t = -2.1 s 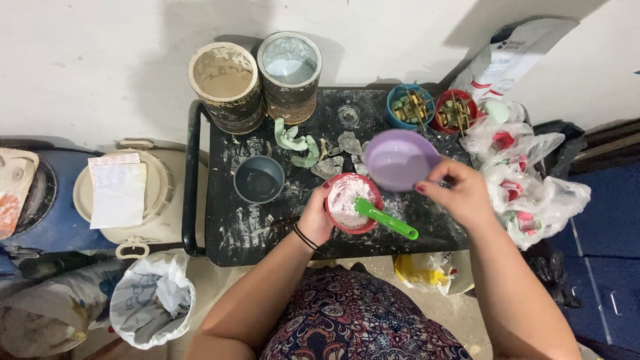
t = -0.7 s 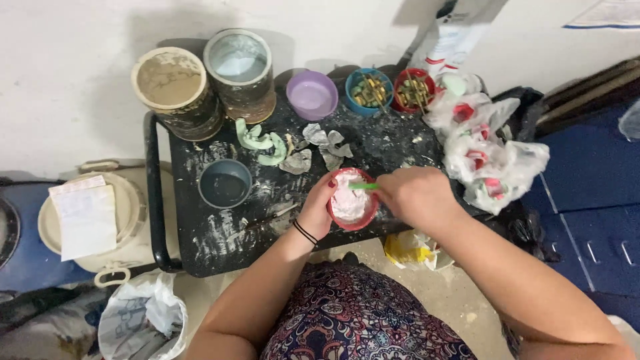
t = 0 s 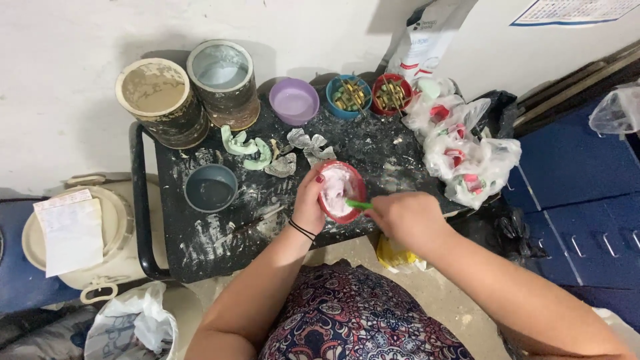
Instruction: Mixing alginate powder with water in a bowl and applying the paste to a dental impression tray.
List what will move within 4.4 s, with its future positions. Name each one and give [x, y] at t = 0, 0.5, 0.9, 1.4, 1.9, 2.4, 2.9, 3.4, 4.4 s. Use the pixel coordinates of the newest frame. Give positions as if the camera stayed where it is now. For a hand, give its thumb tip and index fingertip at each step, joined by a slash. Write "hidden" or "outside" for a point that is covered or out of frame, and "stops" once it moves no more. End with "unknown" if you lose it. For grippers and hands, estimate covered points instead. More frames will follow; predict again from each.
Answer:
purple plastic bowl: [294, 101] [294, 101] [294, 101] [294, 101] [294, 101] [294, 101] [303, 102] [349, 147] [355, 158]
red rubber mixing bowl: [340, 192] [347, 185] [347, 181] [353, 177] [343, 179] [298, 179] [285, 181] [308, 182] [316, 186]
green mixing spatula: [360, 204] [363, 196] [367, 191] [378, 178] [364, 185] [295, 181] stops
left hand: [327, 178]/[334, 162] [335, 174]/[341, 156] [340, 173]/[341, 151] [347, 169]/[350, 147] [326, 168]/[331, 155] [275, 169]/[282, 161] [259, 169]/[270, 161] [287, 165]/[300, 160] [301, 167]/[312, 160]
right hand: [371, 213]/[386, 214] [377, 206]/[379, 202] [376, 201]/[383, 206] [384, 194]/[388, 193] [360, 201]/[366, 200] [322, 137]/[320, 121] [316, 132]/[321, 124] [367, 176]/[380, 167] [375, 184]/[386, 181]

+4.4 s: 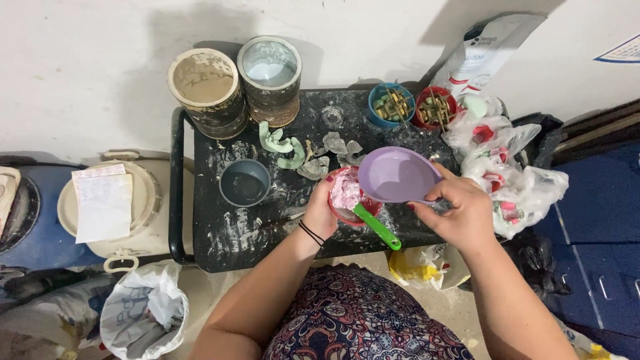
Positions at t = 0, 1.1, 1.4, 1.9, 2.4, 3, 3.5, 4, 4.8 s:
purple plastic bowl: [398, 175] [343, 113] [335, 105] stops
red rubber mixing bowl: [351, 196] [330, 199] [321, 196] [348, 193] [380, 202] [397, 214] [411, 242] [435, 224] [446, 226]
green mixing spatula: [374, 225] [374, 225] [374, 225] [355, 196] [431, 218] [456, 265] [511, 285] [509, 294] [593, 297]
left hand: [339, 176]/[349, 169] [312, 179]/[322, 174] [302, 181]/[308, 173] [327, 174]/[339, 167] [369, 189]/[380, 170] [400, 198]/[413, 186] [396, 214]/[422, 210] [429, 211]/[428, 196] [439, 208]/[442, 196]
right hand: [414, 204]/[426, 202] [348, 137]/[357, 134] [334, 129]/[343, 128] [384, 217]/[383, 214] [411, 219]/[417, 219] [426, 219]/[423, 210] [442, 224]/[439, 216] [434, 258]/[425, 263] [461, 265]/[454, 242]

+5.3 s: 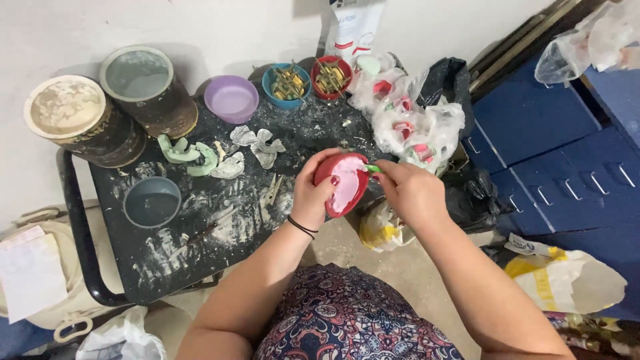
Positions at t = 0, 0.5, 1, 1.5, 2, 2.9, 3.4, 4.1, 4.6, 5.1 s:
red rubber mixing bowl: [342, 183] [336, 179] [335, 176] [343, 173] [344, 177] [355, 187] [345, 183] [342, 175] [347, 179] [376, 187]
green mixing spatula: [372, 168] [371, 171] [366, 183] [359, 176] [363, 179] [386, 175] [362, 198] [384, 189] [380, 203] [398, 172]
left hand: [341, 183]/[339, 151] [339, 180]/[341, 150] [340, 172]/[323, 154] [331, 163]/[326, 151] [340, 169]/[341, 145] [347, 208]/[348, 151] [350, 177]/[327, 159] [327, 158]/[324, 149] [345, 164]/[339, 149] [381, 188]/[384, 159]
right hand: [379, 177]/[378, 165] [379, 176]/[374, 166] [370, 200]/[370, 187] [380, 188]/[367, 170] [387, 193]/[371, 175] [405, 186]/[395, 170] [362, 218]/[361, 203] [413, 202]/[402, 191] [401, 215]/[396, 222] [416, 180]/[405, 165]

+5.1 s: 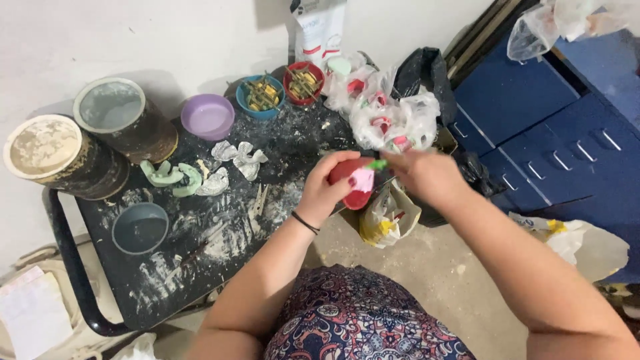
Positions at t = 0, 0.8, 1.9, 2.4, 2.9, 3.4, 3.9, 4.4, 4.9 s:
red rubber mixing bowl: [353, 182] [355, 172] [349, 178] [351, 178] [316, 179] [311, 196] [309, 190] stops
green mixing spatula: [377, 165] [355, 168] [347, 189] [367, 162] [324, 211] [331, 204] [325, 194] [329, 204] [329, 204]
brass articulator with dental cast: [303, 83] [303, 83] [303, 83] [303, 83] [303, 83] [303, 83] [303, 83] [300, 80] [316, 59]
left hand: [358, 183]/[358, 154] [332, 163]/[342, 143] [347, 168]/[349, 146] [355, 172]/[355, 146] [300, 170]/[305, 145] [296, 181]/[305, 171] [286, 179]/[297, 164] [284, 182]/[292, 166] [268, 196]/[270, 179]
right hand: [394, 170]/[382, 157] [384, 194]/[379, 189] [375, 204]/[367, 200] [398, 176]/[386, 166] [331, 219]/[322, 215] [339, 211]/[330, 216] [334, 198]/[335, 193] [301, 97]/[313, 84] [325, 32]/[327, 44]

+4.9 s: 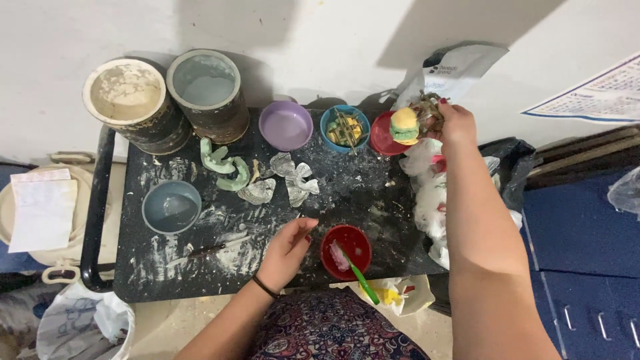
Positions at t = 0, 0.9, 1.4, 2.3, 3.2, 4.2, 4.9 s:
red rubber mixing bowl: [346, 252] [346, 252] [346, 252] [346, 252] [354, 249] [375, 262] [391, 265]
green mixing spatula: [360, 278] [360, 278] [360, 278] [360, 278] [360, 264] [380, 269] [385, 274]
brass articulator with dental cast: [417, 120] [434, 117] [395, 128] [392, 136] stops
metal upper impression tray: [258, 191] [258, 191] [258, 191] [264, 191] hidden [314, 244] [314, 244]
left hand: [304, 238]/[314, 222] [286, 255]/[298, 240] [272, 257]/[281, 241] [263, 207]/[267, 201] [346, 286]/[353, 221] [373, 251]/[389, 230] [393, 251]/[408, 229]
right hand: [441, 100]/[436, 110] [459, 97]/[449, 102] [400, 121]/[411, 127] [397, 188]/[405, 185] [362, 283]/[365, 268] [394, 311]/[393, 289] [399, 309]/[396, 289]

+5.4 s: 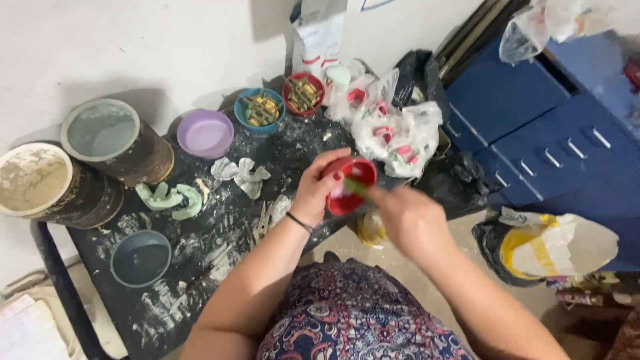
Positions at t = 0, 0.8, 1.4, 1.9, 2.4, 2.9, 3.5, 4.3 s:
red rubber mixing bowl: [348, 185] [344, 177] [327, 183] stops
green mixing spatula: [357, 188] [347, 208] [371, 188] [348, 185] [350, 189] [352, 179] [351, 182] [358, 174]
perforated metal lower impression tray: [250, 173] [250, 173] [250, 173] [250, 173] [260, 170] [329, 201] [332, 199] [339, 199]
left hand: [346, 175]/[349, 155] [328, 171]/[332, 146] [315, 194]/[312, 182] [270, 217]/[260, 214] [252, 175]/[251, 178] [316, 205]/[318, 214] [333, 211]/[329, 193] [348, 226]/[337, 177]
right hand: [372, 215]/[364, 202] [360, 216]/[348, 211] [383, 197]/[370, 198] [362, 192]/[351, 195] [361, 197]/[354, 203] [343, 195]/[349, 199] [337, 193]/[341, 192] [348, 190]/[361, 195]

